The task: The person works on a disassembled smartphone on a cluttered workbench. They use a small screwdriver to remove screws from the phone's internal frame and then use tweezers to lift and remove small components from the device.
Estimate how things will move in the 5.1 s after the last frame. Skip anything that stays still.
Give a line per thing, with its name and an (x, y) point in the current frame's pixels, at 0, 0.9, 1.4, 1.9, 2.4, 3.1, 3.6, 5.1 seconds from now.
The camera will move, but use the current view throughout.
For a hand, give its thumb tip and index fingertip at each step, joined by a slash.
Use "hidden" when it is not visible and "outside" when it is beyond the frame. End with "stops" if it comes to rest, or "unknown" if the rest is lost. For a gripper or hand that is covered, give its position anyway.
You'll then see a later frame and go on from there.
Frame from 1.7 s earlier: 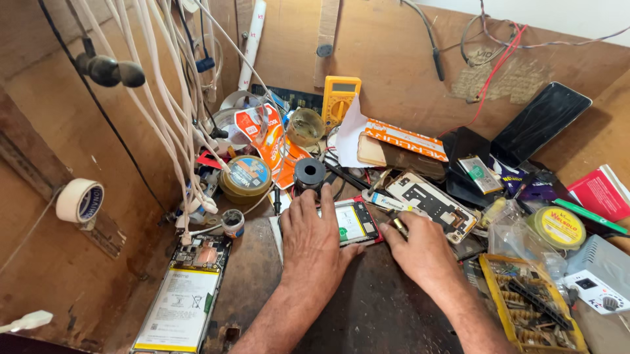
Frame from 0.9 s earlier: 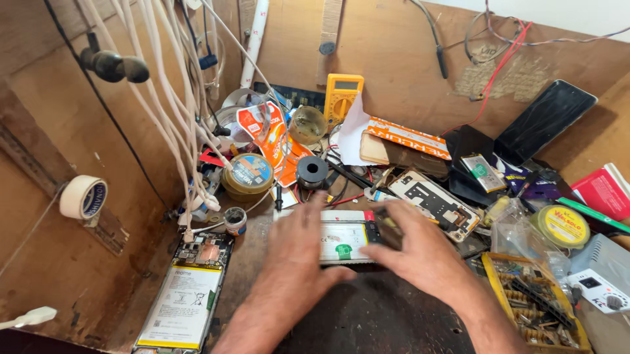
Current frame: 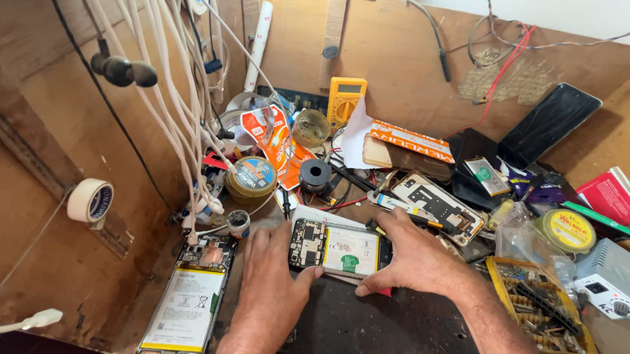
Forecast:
opened smartphone with green battery sticker: (340, 249) (382, 226) (344, 239) (345, 251) (346, 243) (335, 240) (349, 246) (349, 246)
flat white and red pack: (330, 218) (376, 266) (369, 249) (366, 262) (360, 263) stops
small brass screwdriver: (378, 229) (449, 248) (425, 259) (414, 259) (426, 252) (469, 255) (472, 260) (465, 264)
glue tube bunched with black and yellow tool: (401, 206) (401, 206) (401, 206) (401, 206) (401, 206) (401, 206) (401, 206) (426, 216)
left hand: (317, 271)/(292, 220) (346, 241)/(335, 234) (334, 237)/(334, 225) (333, 237)/(329, 215) (351, 273)/(335, 210) (397, 250)/(399, 227) (407, 249)/(413, 243) (405, 222)/(411, 209)
right hand: (362, 296)/(372, 217) (412, 236)/(416, 246) (396, 248)/(399, 257) (388, 261)/(398, 257) (403, 254)/(408, 255) (441, 257)/(459, 253) (454, 263)/(465, 254) (438, 271)/(461, 249)

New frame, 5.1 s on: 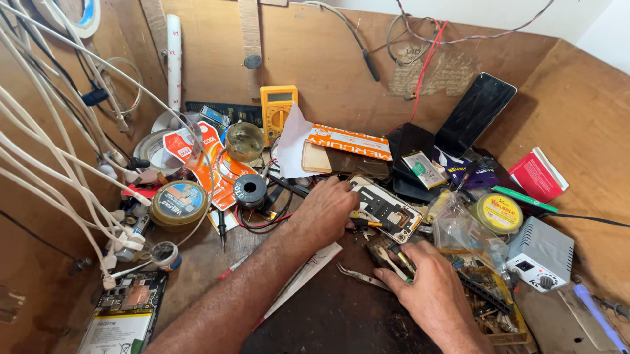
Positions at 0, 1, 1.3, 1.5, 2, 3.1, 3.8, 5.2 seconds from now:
small brass screwdriver: (406, 261) (413, 262) (416, 260) (435, 247) (407, 206) (434, 204) (400, 198) (427, 216)
white phone frame with black inner panel: (385, 208) (385, 208) (385, 208) (385, 208) (376, 207) (384, 211) (316, 230) (299, 240)
glue tube bunched with black and yellow tool: (362, 219) (334, 182) (327, 183) (325, 183) (318, 187) hidden (294, 193) (294, 193)
left hand: (349, 225)/(353, 211) (310, 193)/(311, 192) (300, 192)/(301, 187) (301, 189)/(303, 185) (312, 205)/(303, 189) (337, 239)/(344, 195) (284, 235)/(287, 224) (273, 262)/(282, 247)
right hand: (380, 272)/(402, 246) (391, 269)/(412, 251) (392, 268)/(417, 253) (401, 256)/(426, 246) (382, 239)/(403, 205) (401, 245)/(414, 203) (366, 209)/(366, 197) (402, 226)/(416, 225)

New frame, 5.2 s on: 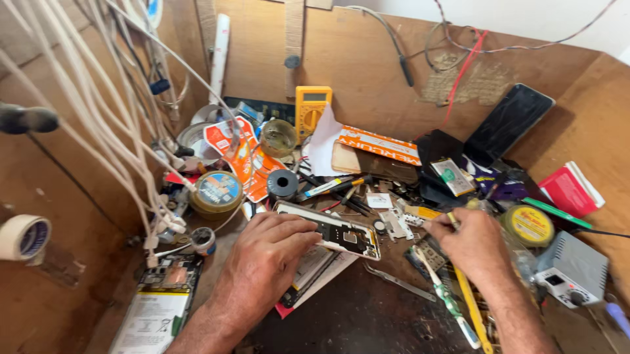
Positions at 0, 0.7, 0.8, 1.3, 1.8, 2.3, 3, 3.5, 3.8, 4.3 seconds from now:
small brass screwdriver: (453, 219) (421, 211) (420, 210) (423, 209) (430, 206) (445, 201) (510, 197) (510, 196) (484, 197) (458, 196)
white phone frame with black inner panel: (330, 231) (332, 215) (327, 213) (316, 212) (317, 213) (323, 215) (385, 208) (441, 233) (439, 236) (443, 241)
small silver motherboard cover plate: (398, 223) (396, 214) (394, 215) (392, 218) (396, 214) (402, 205) (456, 186) (451, 185) (428, 195) (404, 199)
left hand: (305, 250)/(315, 236) (310, 237)/(321, 224) (309, 231)/(317, 221) (298, 230)/(305, 218) (298, 232)/(305, 218) (305, 232)/(310, 220) (368, 229)/(370, 227) (446, 272)/(443, 265) (455, 278)/(449, 271) (432, 302)/(439, 289)
right hand: (427, 227)/(440, 227) (395, 224)/(419, 225) (391, 225)/(420, 223) (396, 226)/(416, 225) (404, 218)/(416, 217) (414, 209)/(419, 206) (473, 194)/(478, 193) (473, 196)/(477, 197) (447, 199)/(452, 201) (420, 204)/(426, 205)

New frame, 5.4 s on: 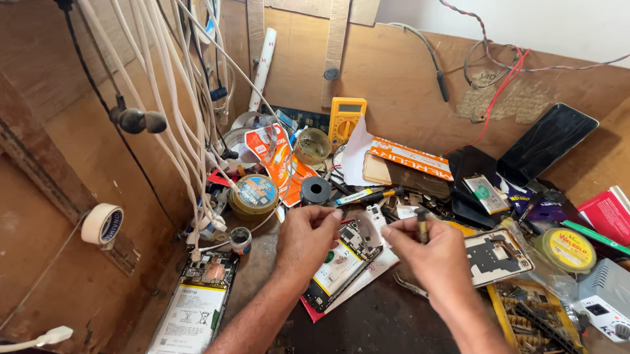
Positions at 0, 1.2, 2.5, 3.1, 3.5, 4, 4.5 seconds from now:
opened smartphone with green battery sticker: (340, 265) (337, 255) (343, 259) (337, 253) stops
small brass screwdriver: (423, 229) (417, 225) (423, 227) (409, 223) (404, 223) (401, 223) (399, 223)
small silver motherboard cover plate: (372, 225) (367, 231) (367, 231) (361, 235) stops
left hand: (340, 214)/(340, 217) (348, 261)/(324, 216) (343, 238)/(332, 216) (352, 286)/(321, 223) (351, 285)/(322, 226) stops
right hand: (385, 229)/(387, 232) (386, 233)/(388, 233) (390, 233)/(392, 233) (381, 233)/(382, 234) (375, 234)/(378, 233) stops

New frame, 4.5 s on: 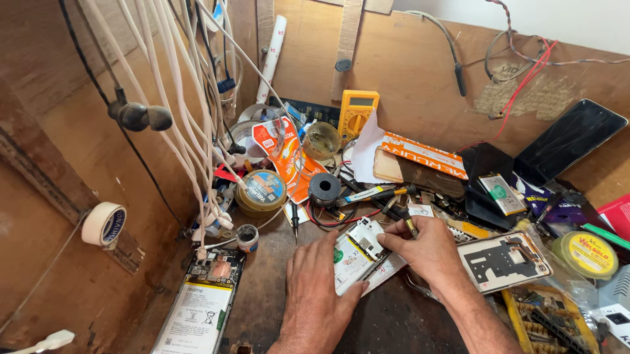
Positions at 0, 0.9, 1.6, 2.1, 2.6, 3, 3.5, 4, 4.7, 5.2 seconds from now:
opened smartphone with green battery sticker: (350, 261) (350, 261) (348, 261) (348, 261) (348, 262) (348, 262) (349, 260) (349, 260) (352, 275) (355, 279)
small brass screwdriver: (411, 225) (410, 225) (410, 224) (411, 222) (410, 222) (409, 221) (410, 220) (418, 235) (410, 238) (412, 236)
left hand: (361, 288)/(333, 228) (360, 289)/(332, 233) (359, 287)/(332, 232) (360, 287)/(332, 233) (359, 287)/(333, 233) (359, 287)/(333, 231) (360, 287)/(332, 231) (358, 285)/(326, 219) (368, 301)/(333, 237) (361, 273)/(334, 231)
right hand: (382, 238)/(388, 239) (381, 240)/(388, 239) (381, 241)/(390, 238) (380, 240)/(387, 239) (380, 241)/(388, 239) (378, 241)/(388, 240) (380, 241)/(391, 239) (404, 240)/(415, 238) (383, 234)/(384, 244) (386, 234)/(387, 243)

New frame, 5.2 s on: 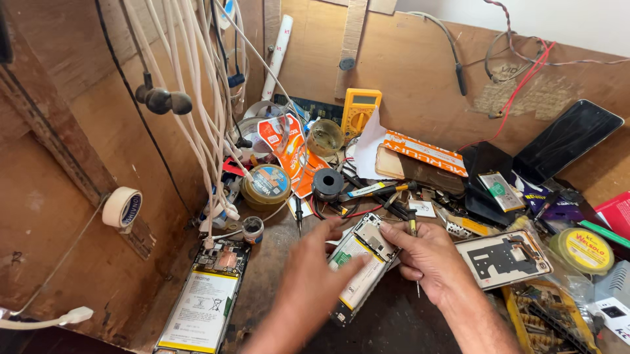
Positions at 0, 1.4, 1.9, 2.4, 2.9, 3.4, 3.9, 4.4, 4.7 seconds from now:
small brass screwdriver: (412, 228) (411, 225) (453, 217) (430, 235) (430, 247) (435, 248) (448, 240) (474, 228) (462, 229)
small silver motherboard cover plate: (374, 235) (370, 233) (417, 226) (416, 235) (411, 238) (414, 238) (422, 228) (426, 221) (422, 233)
left hand: (364, 262)/(338, 222) (355, 257)/(355, 232) (354, 256)/(356, 232) (354, 257)/(357, 233) (355, 257)/(357, 233) (355, 256)/(359, 234) (356, 256)/(357, 233) (363, 237)/(363, 240) (360, 238)/(361, 239)
right hand: (387, 226)/(388, 235) (376, 236)/(385, 229) (427, 229)/(434, 222) (421, 239)/(429, 231) (418, 259)/(425, 240) (417, 253)/(431, 236) (431, 240)/(437, 234) (440, 228)/(442, 227) (434, 232)/(433, 234)

